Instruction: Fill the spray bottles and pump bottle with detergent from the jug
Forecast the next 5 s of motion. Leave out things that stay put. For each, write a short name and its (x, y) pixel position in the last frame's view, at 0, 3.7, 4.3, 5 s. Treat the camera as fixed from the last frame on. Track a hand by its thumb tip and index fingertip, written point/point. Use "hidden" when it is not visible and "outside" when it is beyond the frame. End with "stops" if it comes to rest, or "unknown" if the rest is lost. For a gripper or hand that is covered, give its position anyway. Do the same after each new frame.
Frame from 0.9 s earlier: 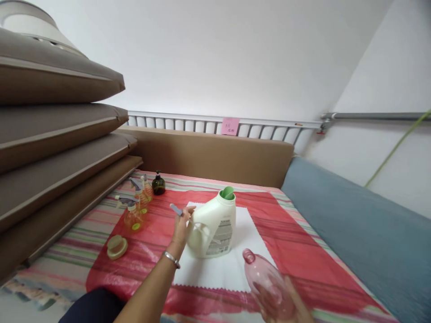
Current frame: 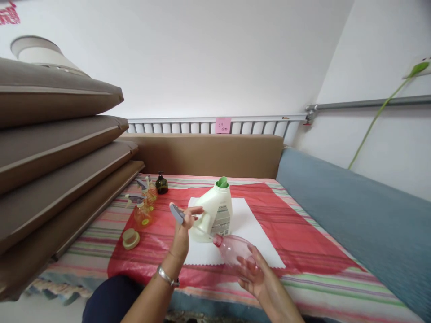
pink translucent spray bottle: (237, 254) (246, 228) stops
grey and pink trigger spray head: (178, 215) (248, 204) stops
left hand: (190, 213)/(202, 211) (205, 269)/(204, 254) (189, 215)/(196, 243) (182, 213)/(191, 239)
right hand: (253, 249)/(248, 244) (244, 231)/(253, 220) (251, 229)/(243, 249) (252, 218)/(249, 244)

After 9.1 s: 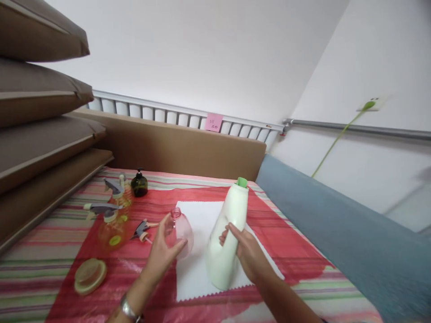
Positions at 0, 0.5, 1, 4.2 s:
pink translucent spray bottle: (180, 234) (193, 236) (195, 239) (196, 241)
white detergent jug with green spout: (228, 235) (262, 243) (259, 248) hidden
left hand: (183, 236)/(171, 215) (197, 246)/(190, 221) (198, 252)/(192, 226) (198, 254)/(193, 227)
right hand: (230, 223)/(227, 229) (264, 225)/(275, 238) (266, 240)/(261, 234) unknown

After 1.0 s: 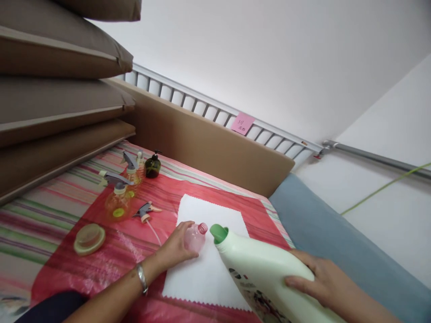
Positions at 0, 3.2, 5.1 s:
left hand: (195, 253)/(195, 224) (194, 254)/(196, 225) (198, 262)/(200, 226)

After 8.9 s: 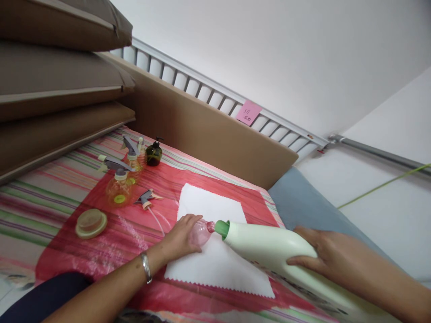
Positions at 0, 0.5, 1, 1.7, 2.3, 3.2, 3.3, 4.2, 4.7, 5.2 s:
pink translucent spray bottle: (200, 233) (200, 234) (199, 231) (175, 198) (151, 185) (142, 180) (148, 184) (189, 224) (191, 228) (191, 232)
grey and pink trigger spray head: (146, 198) (146, 198) (146, 198) (146, 198) hidden hidden (176, 187) (226, 199) (207, 211) (207, 213)
white detergent jug with green spout: hidden (281, 260) (264, 235) (249, 212) (236, 211) stops
left hand: (201, 252)/(204, 217) (200, 252)/(204, 217) (200, 248)/(202, 215) (181, 204)/(173, 182) (159, 190)/(146, 168) (152, 188)/(136, 163) (156, 192)/(142, 166) (192, 241)/(190, 207) (194, 249)/(191, 212) (194, 252)/(192, 215)

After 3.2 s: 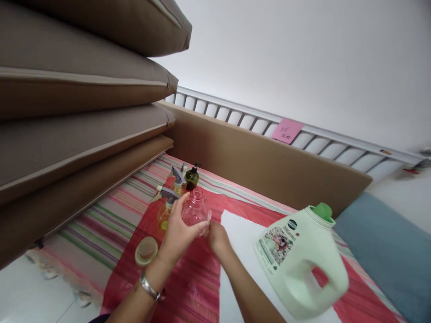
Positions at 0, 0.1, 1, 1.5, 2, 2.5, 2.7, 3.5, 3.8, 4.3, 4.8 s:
pink translucent spray bottle: (196, 212) (201, 216) (247, 268) (248, 273) stops
grey and pink trigger spray head: hidden (227, 220) (317, 254) (278, 259) (276, 261) (269, 258) (271, 262) (269, 264) (269, 264) (268, 265) (265, 266)
left hand: (206, 220)/(190, 193) (210, 225)/(195, 197) (254, 293)/(244, 246) (257, 306)/(246, 252) (256, 310)/(246, 256) (256, 309)/(247, 257) (254, 308)/(246, 257) (259, 293)/(257, 256) (261, 289)/(264, 261) (259, 288)/(262, 260) (259, 285)/(260, 260)
right hand: (209, 221)/(210, 223) (226, 219)/(227, 223) (292, 256)/(290, 245) (267, 262)/(264, 249) (266, 263)/(264, 251) (260, 266)/(258, 256) (262, 269)/(260, 256) (259, 269)/(257, 257) (259, 270)/(257, 256) (257, 269)/(256, 257) (277, 272)/(259, 255)

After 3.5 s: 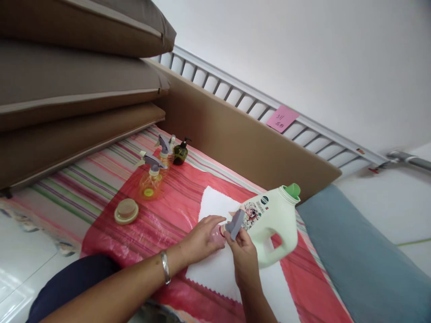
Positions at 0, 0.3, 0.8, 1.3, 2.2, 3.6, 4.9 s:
pink translucent spray bottle: (217, 236) (217, 236) (217, 236) (216, 235) (215, 235) (211, 241) (204, 243)
grey and pink trigger spray head: (235, 224) (235, 224) (236, 225) (233, 224) (226, 227) (226, 223) (222, 224)
left hand: (223, 247)/(227, 220) (225, 244)/(232, 224) (224, 244)/(230, 223) (224, 242)/(229, 223) (227, 241)/(226, 223) (229, 234)/(229, 226) (224, 242)/(227, 226)
right hand: (226, 229)/(227, 221) (226, 230)/(227, 220) (225, 229)/(226, 222) (240, 232)/(229, 218) (227, 232)/(228, 230) (229, 230)/(233, 232) (224, 230)/(228, 232)

